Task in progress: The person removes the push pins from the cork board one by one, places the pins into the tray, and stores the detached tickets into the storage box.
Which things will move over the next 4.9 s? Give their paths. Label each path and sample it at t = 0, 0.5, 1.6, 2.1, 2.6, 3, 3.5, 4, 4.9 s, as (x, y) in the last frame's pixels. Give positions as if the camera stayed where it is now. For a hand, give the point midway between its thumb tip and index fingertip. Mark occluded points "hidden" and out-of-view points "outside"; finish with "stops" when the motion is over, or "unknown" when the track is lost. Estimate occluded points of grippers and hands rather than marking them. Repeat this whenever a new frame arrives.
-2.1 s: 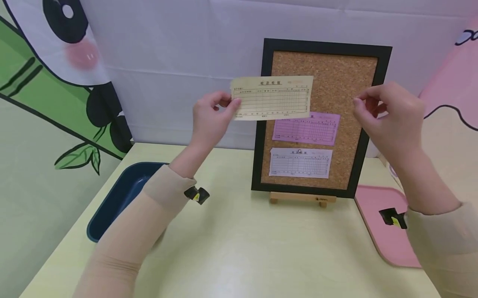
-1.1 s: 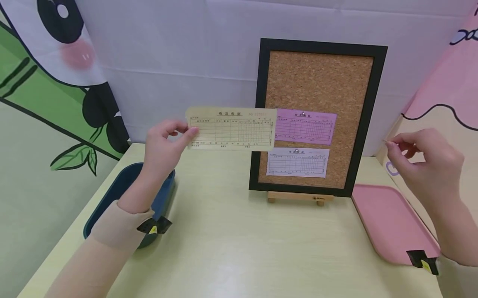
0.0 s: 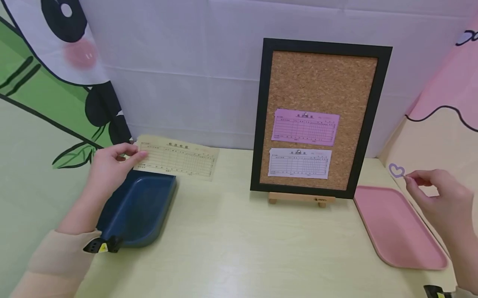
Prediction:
pale yellow paper ticket: (176, 158) (155, 166) (133, 177) (135, 189) (141, 197) (144, 202) (145, 206) (145, 205) (147, 209)
small metal push pin: (404, 176) (399, 189) (392, 203) (390, 206) (387, 210) (387, 214) (383, 218) stops
left hand: (139, 153) (121, 158) (112, 155) (120, 165) (128, 175) (133, 180) (137, 182) (138, 181) (146, 171)
right hand: (400, 177) (395, 191) (388, 204) (385, 208) (382, 210) (382, 214) (377, 217) (377, 219) (388, 210)

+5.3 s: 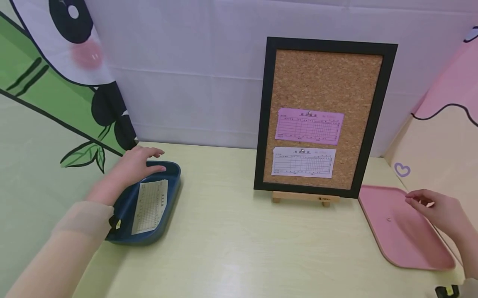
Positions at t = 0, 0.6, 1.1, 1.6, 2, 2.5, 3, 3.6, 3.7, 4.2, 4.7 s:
left hand: (159, 161) (165, 151) (180, 145) (199, 143) (223, 141) (247, 139) (263, 130) (273, 122) (274, 120) (277, 117) (278, 118)
right hand: (398, 198) (397, 180) (384, 170) (372, 160) (363, 147) (344, 138) (325, 126) (307, 116) (306, 115) stops

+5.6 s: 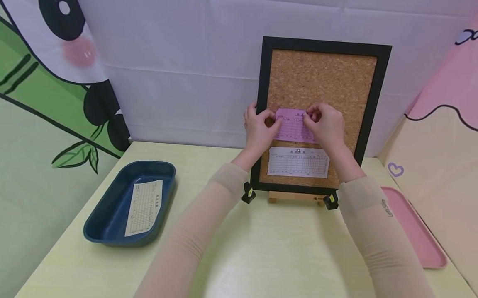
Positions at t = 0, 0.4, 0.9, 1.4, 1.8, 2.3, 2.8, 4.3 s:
pink paper ticket: (303, 127) (303, 127) (303, 127) (302, 127) (302, 127) (303, 126) (303, 125) (292, 129)
small metal push pin: (305, 113) (305, 112) (306, 112) (305, 112) (305, 113) (305, 113) (307, 114) (336, 125)
left hand: (271, 121) (271, 122) (271, 121) (272, 121) (271, 121) (271, 121) (270, 120) (262, 126)
right hand: (301, 114) (300, 114) (300, 114) (300, 114) (300, 113) (301, 113) (303, 114) (333, 125)

